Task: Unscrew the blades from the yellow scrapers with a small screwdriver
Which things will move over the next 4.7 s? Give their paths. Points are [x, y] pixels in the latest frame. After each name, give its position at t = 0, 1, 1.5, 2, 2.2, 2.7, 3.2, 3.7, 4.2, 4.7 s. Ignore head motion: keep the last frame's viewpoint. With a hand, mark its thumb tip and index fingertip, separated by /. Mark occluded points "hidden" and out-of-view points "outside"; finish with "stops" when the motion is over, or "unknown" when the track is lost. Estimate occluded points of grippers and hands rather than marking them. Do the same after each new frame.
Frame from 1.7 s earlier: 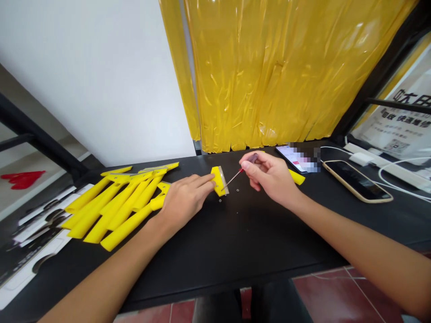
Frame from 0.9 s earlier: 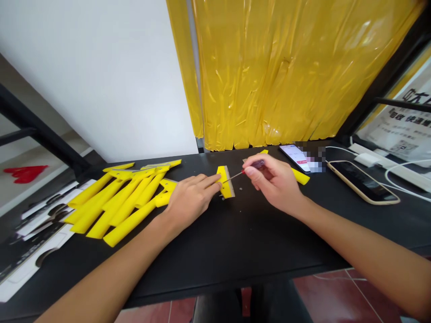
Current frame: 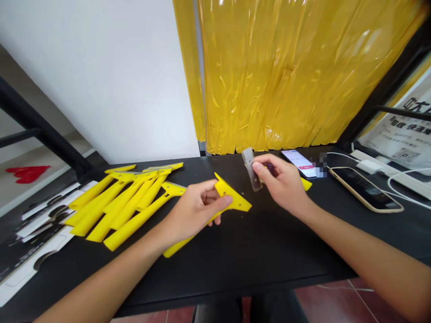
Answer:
small red-handled screwdriver: [268, 167] hidden hidden [288, 237] [283, 215] [285, 189] [286, 170] [287, 157] [253, 167] [260, 161]
yellow scraper: [210, 211] [191, 212] [191, 209] [204, 193] [207, 187] [255, 164] [283, 161] [286, 169] stops
small yellow clamp plate: hidden hidden hidden hidden [188, 169] [209, 177] [211, 186] [207, 183] [206, 183] [246, 161]
left hand: [234, 199]/[230, 201] [213, 181]/[211, 183] [212, 179]/[209, 181] [200, 167]/[207, 165] [199, 165]/[202, 164] [205, 173]/[208, 167] [210, 189]/[214, 184] [211, 191]/[207, 171] [214, 194]/[203, 159] [214, 184]/[212, 171]

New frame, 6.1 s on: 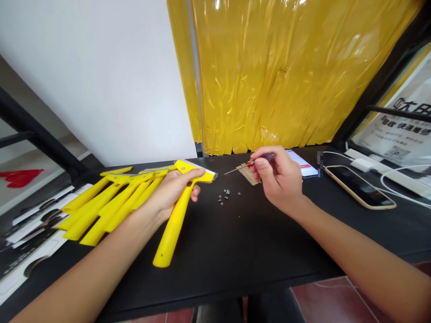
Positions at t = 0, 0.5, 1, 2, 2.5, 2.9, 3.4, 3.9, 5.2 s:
small red-handled screwdriver: [251, 163] [245, 169] [251, 161] [250, 166] [241, 171] [233, 173] [228, 175] [231, 177] [234, 181]
yellow scraper: [180, 206] [179, 207] [177, 199] [180, 203] [183, 208] [183, 214] [177, 207] [177, 211] [188, 217]
metal scraper blade: [201, 168] [197, 165] [194, 159] [192, 159] [195, 164] [195, 167] [187, 160] [193, 165] [204, 177]
left hand: [207, 170]/[203, 176] [200, 178]/[196, 179] [201, 165]/[204, 164] [205, 171]/[203, 183] [207, 176]/[205, 188] [205, 179]/[202, 192] [199, 174]/[194, 195] [201, 179]/[198, 194] [210, 187]/[208, 198]
right hand: [256, 160]/[253, 159] [254, 171]/[247, 167] [264, 162]/[255, 157] [258, 170]/[254, 163] [244, 176]/[240, 171] [235, 171]/[242, 175] [231, 175]/[238, 189] [235, 176]/[229, 171] [236, 180]/[227, 168]

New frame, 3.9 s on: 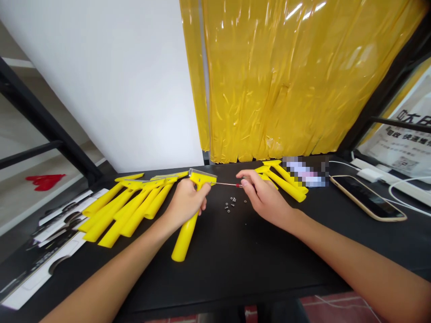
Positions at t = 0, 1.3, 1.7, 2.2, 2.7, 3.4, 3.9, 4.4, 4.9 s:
yellow scraper: [191, 216] [199, 222] [200, 221] [200, 222] [201, 224] [203, 222] [202, 220] [191, 209] [190, 208]
metal scraper blade: [203, 173] [213, 185] [213, 184] [214, 183] [220, 187] [220, 188] [219, 187] [204, 170] [206, 169]
left hand: [211, 186]/[208, 201] [219, 194]/[216, 205] [219, 193]/[216, 205] [222, 192]/[219, 204] [227, 195]/[224, 208] [226, 197]/[224, 209] [225, 195]/[223, 207] [214, 180]/[216, 190] [215, 181]/[211, 192]
right hand: [243, 184]/[238, 179] [244, 188]/[235, 177] [242, 187]/[236, 176] [242, 184]/[238, 179] [245, 183]/[240, 182] [242, 186]/[240, 185] [244, 187]/[237, 179] [242, 181]/[243, 193] [244, 180]/[241, 183]

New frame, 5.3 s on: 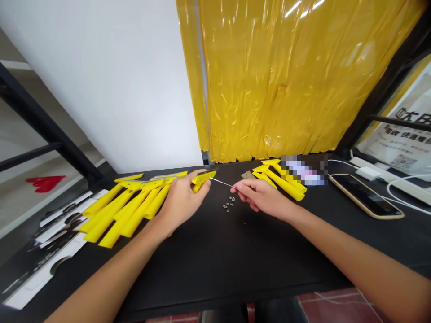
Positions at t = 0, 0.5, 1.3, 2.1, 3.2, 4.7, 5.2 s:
small red-handled screwdriver: [233, 187] [249, 171] [247, 178] [243, 188] [241, 184] [240, 192] [240, 189]
yellow scraper: [197, 184] [210, 194] [214, 200] [201, 219] [198, 224] [201, 226] [197, 216]
metal scraper blade: [206, 171] [223, 191] [229, 197] [222, 181] [220, 185] [224, 190] [219, 179]
left hand: [208, 181]/[206, 182] [201, 192]/[212, 189] [217, 198]/[220, 198] [226, 189]/[223, 189] [223, 190]/[218, 190] [227, 196]/[224, 196] [224, 188]/[220, 190]
right hand: [236, 186]/[233, 193] [249, 168]/[251, 170] [252, 176]/[246, 180] [246, 190]/[240, 187] [240, 186]/[249, 195] [242, 195]/[237, 188] [242, 193]/[237, 186]

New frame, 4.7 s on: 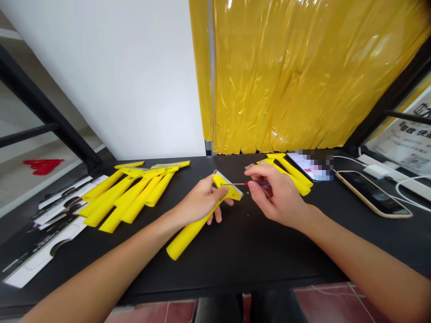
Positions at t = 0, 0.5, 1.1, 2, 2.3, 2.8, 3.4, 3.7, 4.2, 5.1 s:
small red-handled screwdriver: [248, 184] [248, 180] [242, 176] [244, 179] [242, 179] [241, 179] [252, 179] [251, 181] [251, 180] [259, 164]
yellow scraper: [204, 217] [201, 206] [203, 179] [209, 175] [212, 175] [213, 179] [210, 214] [211, 216] [209, 215] [218, 175]
metal scraper blade: [229, 182] [225, 170] [216, 158] [218, 164] [220, 165] [223, 166] [237, 187] [240, 194] [240, 192] [227, 172]
left hand: [232, 188]/[228, 188] [230, 180]/[225, 181] [215, 172]/[216, 173] [213, 173]/[219, 175] [214, 174]/[219, 174] [216, 175]/[216, 178] [230, 188]/[232, 194] [231, 192]/[232, 199] [234, 192]/[231, 198] [217, 183]/[221, 181]
right hand: [250, 187]/[245, 179] [250, 185]/[245, 178] [247, 172]/[244, 184] [243, 182]/[246, 182] [245, 178]/[242, 187] [244, 179]/[243, 186] [254, 175]/[252, 168] [253, 176]/[248, 170] [253, 176]/[248, 168] [266, 157]/[263, 162]

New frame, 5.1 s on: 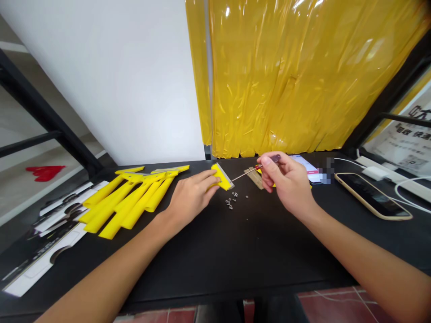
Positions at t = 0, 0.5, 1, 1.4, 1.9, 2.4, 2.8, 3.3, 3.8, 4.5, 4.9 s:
small red-handled screwdriver: [256, 168] [247, 179] [242, 183] [243, 183] [264, 163] [254, 182] [259, 175] [254, 181] [278, 163] [259, 178] [261, 174]
yellow scraper: [217, 179] [220, 182] [220, 185] [221, 187] [204, 184] [209, 205] [205, 205] [197, 215] stops
metal scraper blade: [226, 175] [229, 180] [229, 182] [230, 184] [218, 166] [231, 176] [238, 173] [228, 177] [259, 161] [249, 169] [249, 169]
small yellow clamp plate: [222, 177] [224, 181] [224, 183] [225, 185] [228, 183] [231, 181] [234, 178] [232, 188] [229, 179] [232, 182] [239, 172]
left hand: [216, 187]/[220, 184] [219, 190]/[221, 191] [218, 193]/[222, 196] [219, 194]/[221, 193] [216, 179]/[213, 180] [230, 187]/[225, 188] [228, 184]/[226, 186] [230, 187]/[219, 208] [226, 186]/[217, 205] stops
right hand: [263, 160]/[261, 165] [250, 179]/[247, 180] [245, 183]/[243, 183] [246, 182]/[243, 183] [276, 165]/[268, 166] [241, 183]/[243, 192] [247, 175]/[247, 183] [239, 182]/[241, 193] [264, 162]/[266, 170] [244, 176]/[244, 188] [247, 175]/[248, 185]

